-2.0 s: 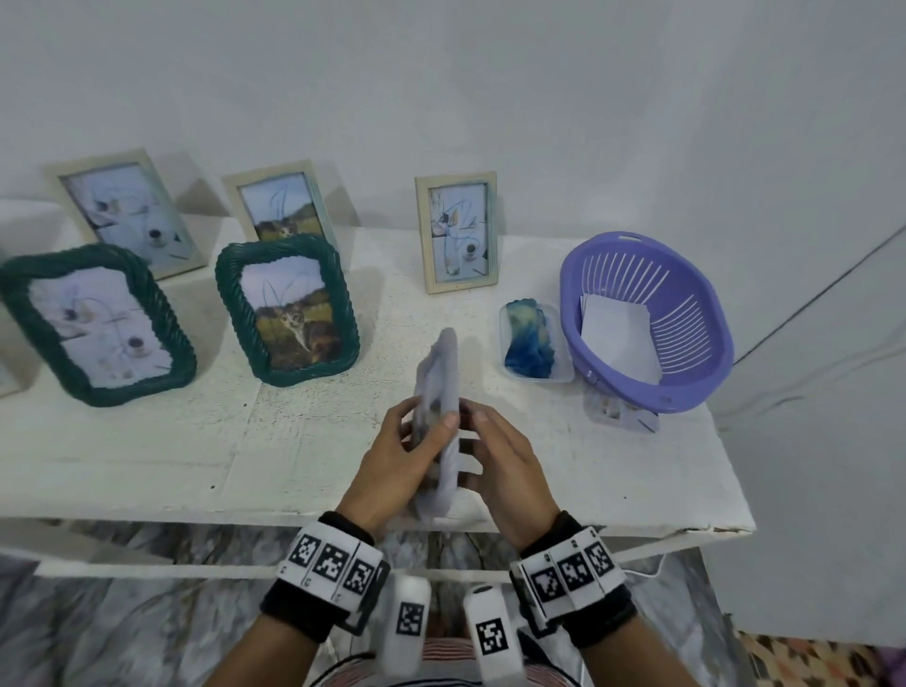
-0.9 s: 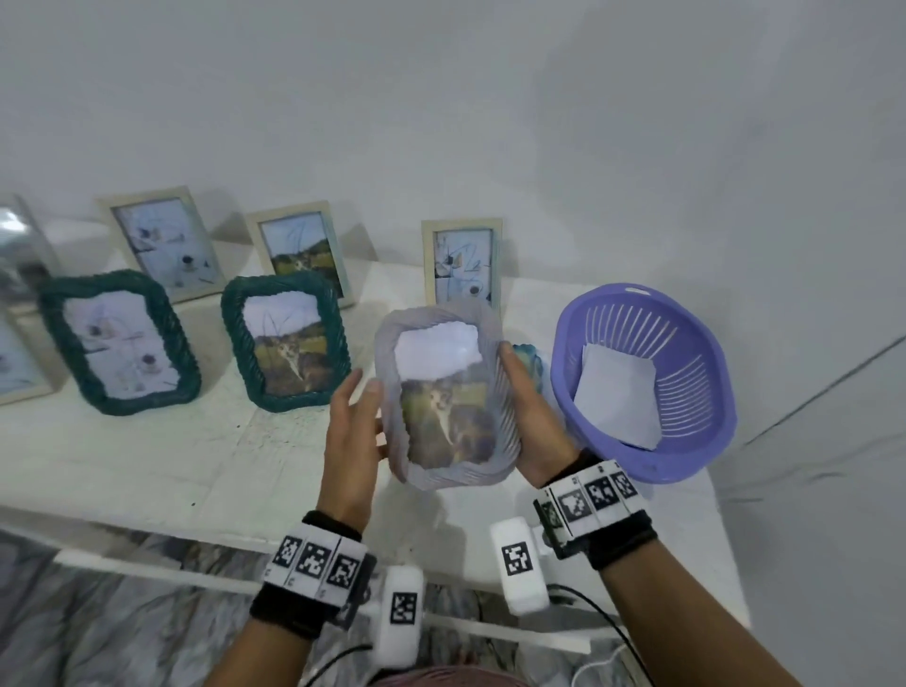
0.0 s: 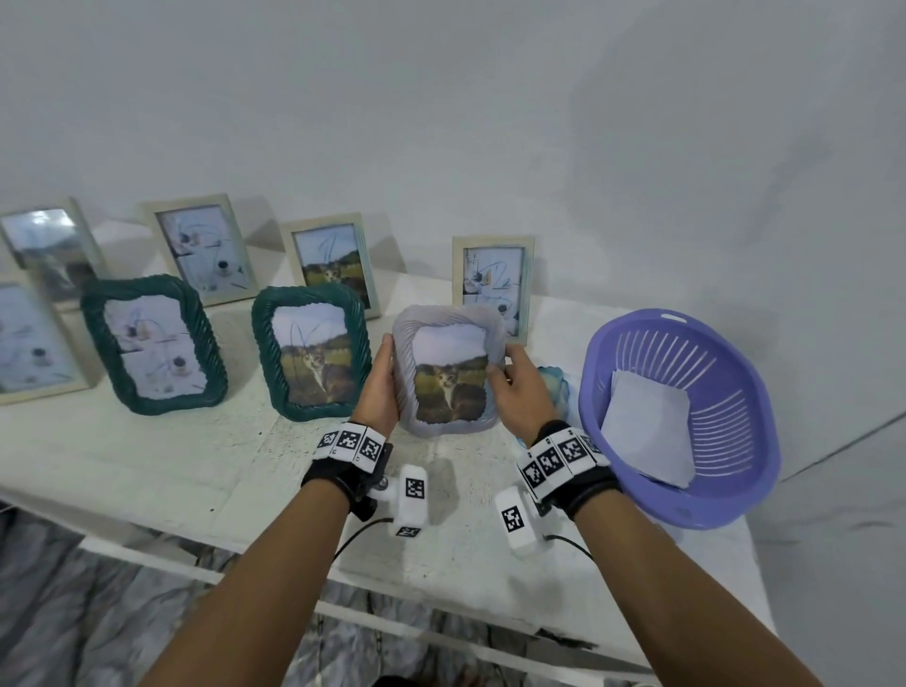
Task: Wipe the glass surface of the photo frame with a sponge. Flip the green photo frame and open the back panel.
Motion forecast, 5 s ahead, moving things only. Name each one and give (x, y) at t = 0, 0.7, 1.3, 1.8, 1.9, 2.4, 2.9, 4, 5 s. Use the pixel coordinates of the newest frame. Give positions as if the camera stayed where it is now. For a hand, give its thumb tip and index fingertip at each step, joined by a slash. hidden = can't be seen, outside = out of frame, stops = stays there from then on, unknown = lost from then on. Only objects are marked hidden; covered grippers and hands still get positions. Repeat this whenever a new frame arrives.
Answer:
green woven photo frame: (311, 351) (311, 351) (286, 372) (346, 476) (361, 486) (392, 505) (423, 529) (430, 543) (424, 542)
brown cardboard back panel: hidden hidden hidden hidden hidden (393, 512) (419, 531) (426, 544) (420, 544)
cat photo print: (313, 354) (313, 354) (285, 372) (343, 475) (356, 482) hidden hidden hidden hidden
left hand: (390, 336)/(425, 339) (289, 397)/(296, 385) (226, 372)/(227, 340) (322, 457)/(306, 400) (360, 486)/(321, 400) (373, 488)/(407, 437) (363, 492)/(367, 500) (418, 522)/(387, 470) (405, 554)/(386, 463)
right hand: (491, 364)/(487, 359) (408, 370)/(405, 345) (328, 357)/(341, 341) (389, 457)/(390, 451) (402, 466)/(403, 461) (448, 485)/(445, 468) (486, 511)/(484, 497) (473, 531)/(475, 498) (464, 588)/(446, 570)

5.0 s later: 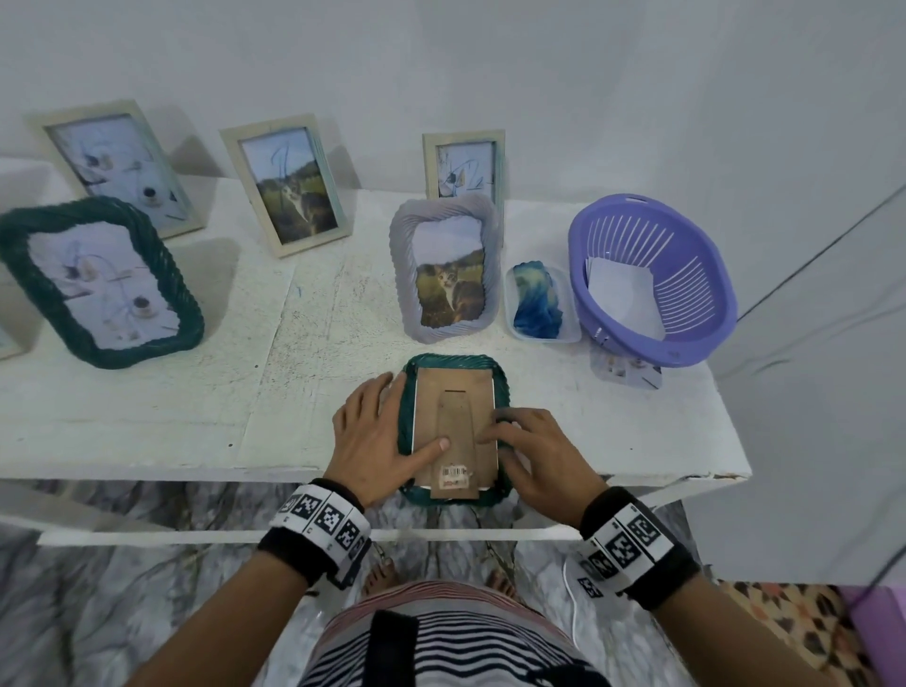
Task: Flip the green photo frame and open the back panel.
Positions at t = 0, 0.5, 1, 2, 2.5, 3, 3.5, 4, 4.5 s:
brown cardboard back panel: (454, 429) (454, 430) (454, 430) (452, 426) (465, 412) (567, 401) (554, 420) (558, 433) (558, 433)
cat photo print: hidden hidden hidden hidden (436, 428) (436, 428) (436, 428) (443, 425) (443, 408)
left hand: (444, 439)/(400, 370) (444, 439)/(400, 371) (440, 438)/(399, 372) (407, 465)/(410, 402) (403, 461)/(408, 408) stops
right hand: (505, 453)/(482, 446) (525, 470)/(504, 484) (465, 458)/(463, 447) (429, 461)/(456, 436) (465, 429)/(470, 395) (586, 420)/(576, 395) (516, 448)/(525, 421) (452, 489)/(465, 463) (470, 463)/(457, 450)

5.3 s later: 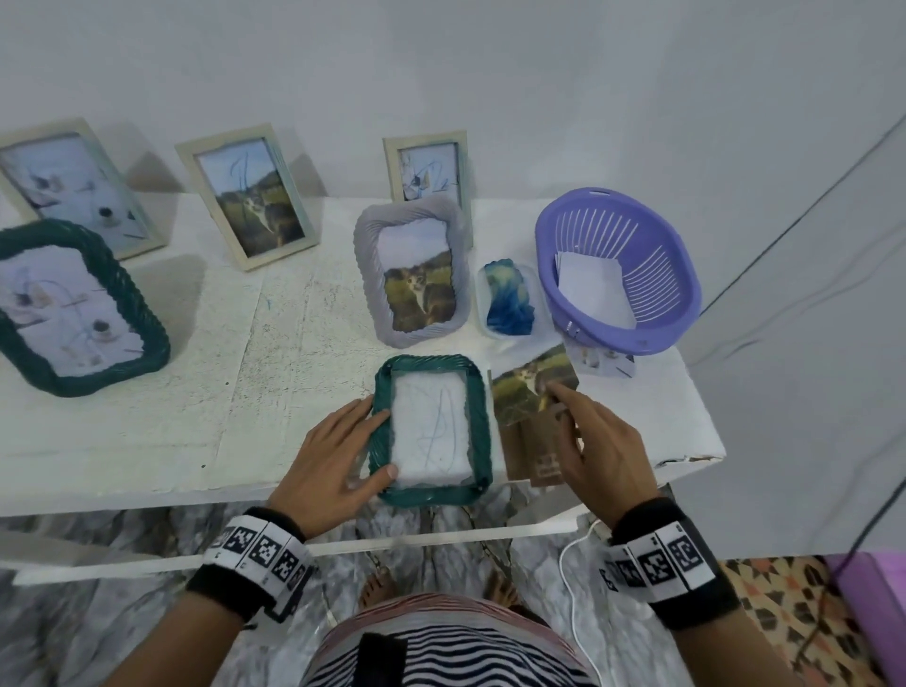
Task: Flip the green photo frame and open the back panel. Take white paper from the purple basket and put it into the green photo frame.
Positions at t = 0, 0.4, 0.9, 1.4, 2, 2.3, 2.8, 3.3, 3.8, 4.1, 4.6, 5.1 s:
cat photo print: (532, 380) (610, 384) (651, 373) (617, 364) (606, 370) stops
white paper sheet with printed front: (595, 290) (595, 290) (595, 290) (595, 290) (595, 290) (597, 299) (590, 299) (604, 277) (566, 281) (456, 350) (442, 424) (431, 425)
left hand: (393, 466)/(385, 410) (495, 383)/(496, 350) (585, 321)/(577, 302) (592, 337)/(585, 317) (617, 348)/(587, 326) (615, 349)/(587, 325) (615, 348)/(586, 323) (614, 329)/(587, 298) (508, 300)/(511, 289) (408, 367)/(416, 359) (374, 435)/(384, 411) (378, 443)/(389, 420)
right hand: (556, 417)/(548, 391) (639, 427)/(621, 412) (668, 414)/(650, 408) (639, 385)/(628, 385) (667, 255)/(659, 251) (584, 279)/(599, 248) (585, 265)/(578, 231) (614, 217)/(593, 211) (582, 211)/(566, 182) (497, 346)/(496, 329) (472, 421)/(472, 405) (456, 423)/(460, 401)

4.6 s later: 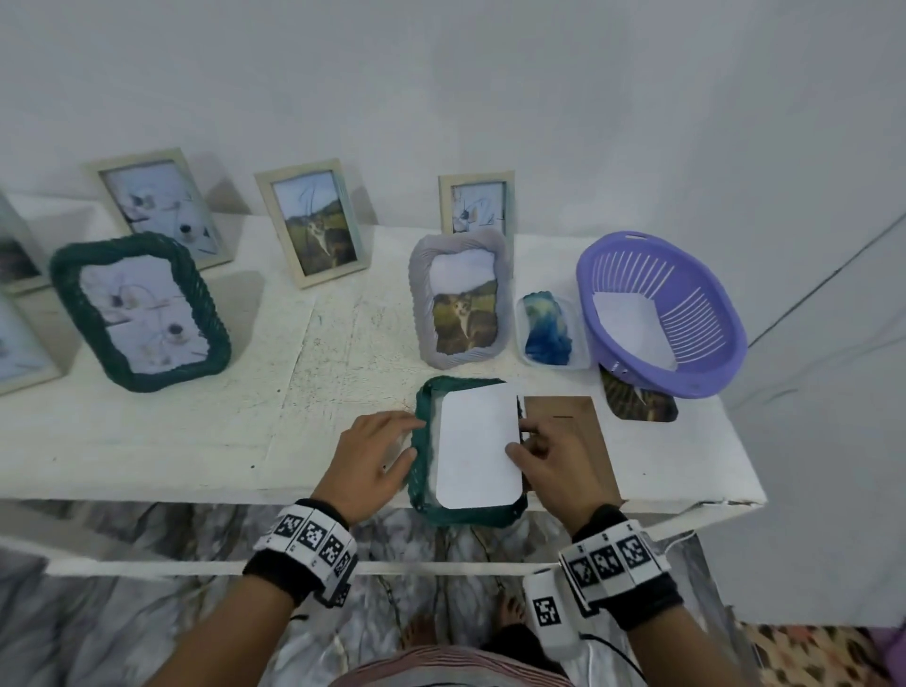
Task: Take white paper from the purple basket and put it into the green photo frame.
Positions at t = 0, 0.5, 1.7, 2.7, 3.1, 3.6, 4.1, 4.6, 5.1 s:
brown cardboard back panel: (571, 446) (571, 446) (559, 442) (466, 448) stops
left hand: (413, 450)/(423, 428) (416, 458)/(427, 437) (418, 467)/(426, 434) (421, 470)/(431, 432) (421, 468)/(430, 432) (422, 468)/(429, 433) (457, 480)/(464, 439) (461, 485)/(462, 443) (459, 487)/(466, 447)
right hand: (509, 444)/(509, 428) (492, 445)/(497, 424) (539, 449)/(581, 447) (445, 457)/(485, 425) (443, 459)/(482, 422) (442, 463)/(483, 425) (489, 456)/(485, 445) (511, 510)/(508, 506) (512, 517)/(508, 516)

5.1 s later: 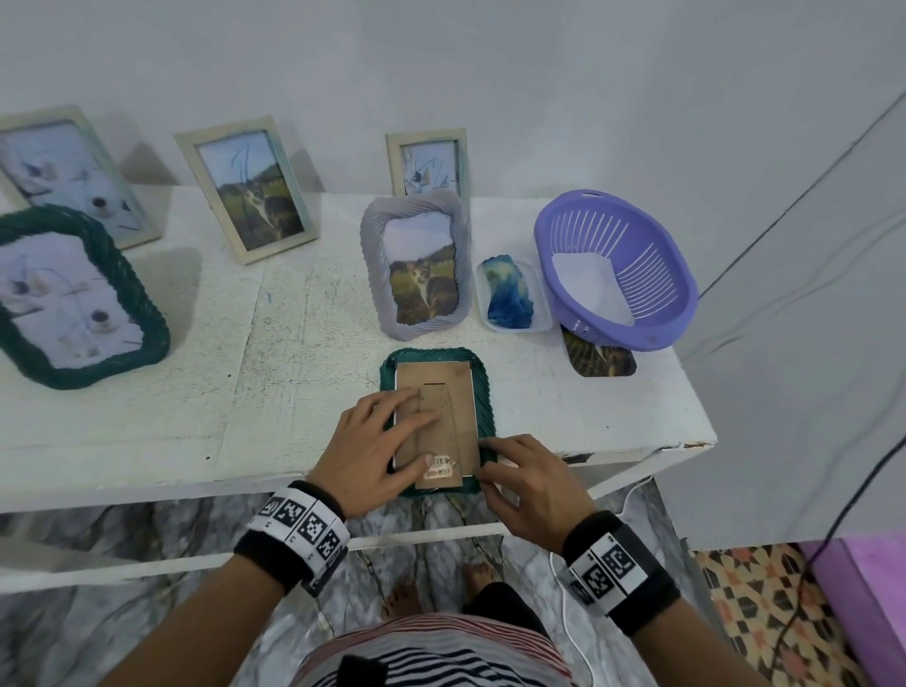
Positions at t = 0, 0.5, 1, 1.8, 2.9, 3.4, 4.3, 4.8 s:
left hand: (430, 457)/(434, 417) (430, 458)/(435, 419) (429, 458)/(434, 419) (385, 441)/(409, 420) (382, 497)/(402, 470) (440, 413)/(446, 383) (439, 411)/(439, 384) (402, 389)/(388, 367)
right hand: (485, 481)/(480, 481) (485, 470)/(496, 476) (486, 471)/(488, 475) (437, 500)/(441, 466) (440, 500)/(439, 464) (473, 394)/(481, 364) (469, 392)/(469, 362) (451, 410)/(457, 377)

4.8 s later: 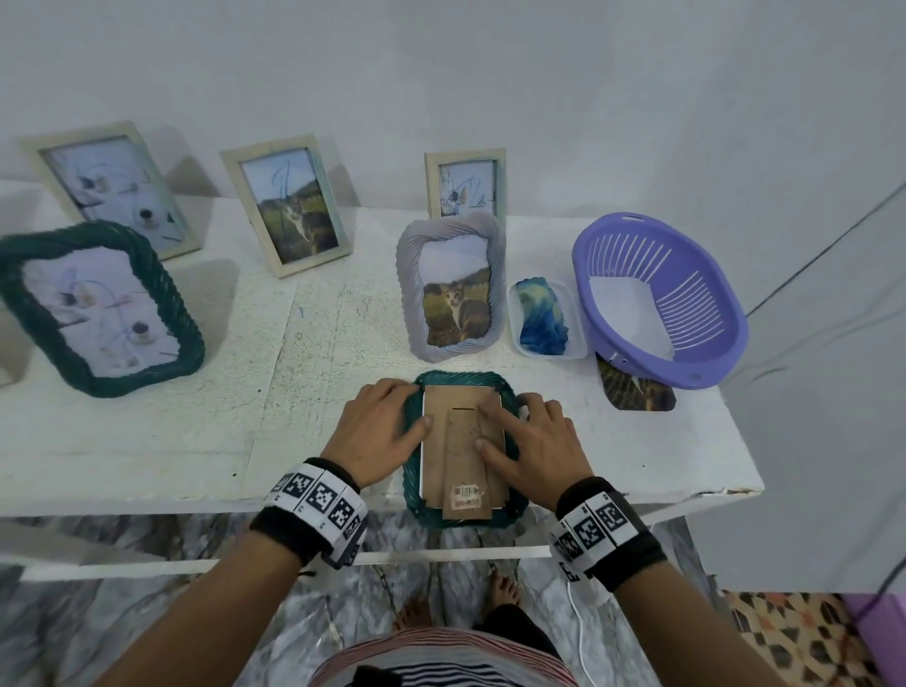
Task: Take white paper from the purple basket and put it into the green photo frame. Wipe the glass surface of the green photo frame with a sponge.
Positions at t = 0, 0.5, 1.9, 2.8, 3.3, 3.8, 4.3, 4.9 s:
blue sponge: (541, 316) (541, 316) (541, 316) (524, 313) (457, 391) (450, 398) (452, 402) (470, 432)
left hand: (431, 416)/(417, 389) (435, 415)/(425, 392) (413, 446)/(423, 415) stops
right hand: (480, 441)/(486, 404) (480, 441)/(485, 404) (510, 418)/(520, 403) (532, 337)/(527, 314) (471, 419)/(458, 403) (477, 430)/(455, 404) (474, 433)/(447, 410) (497, 460)/(473, 445)

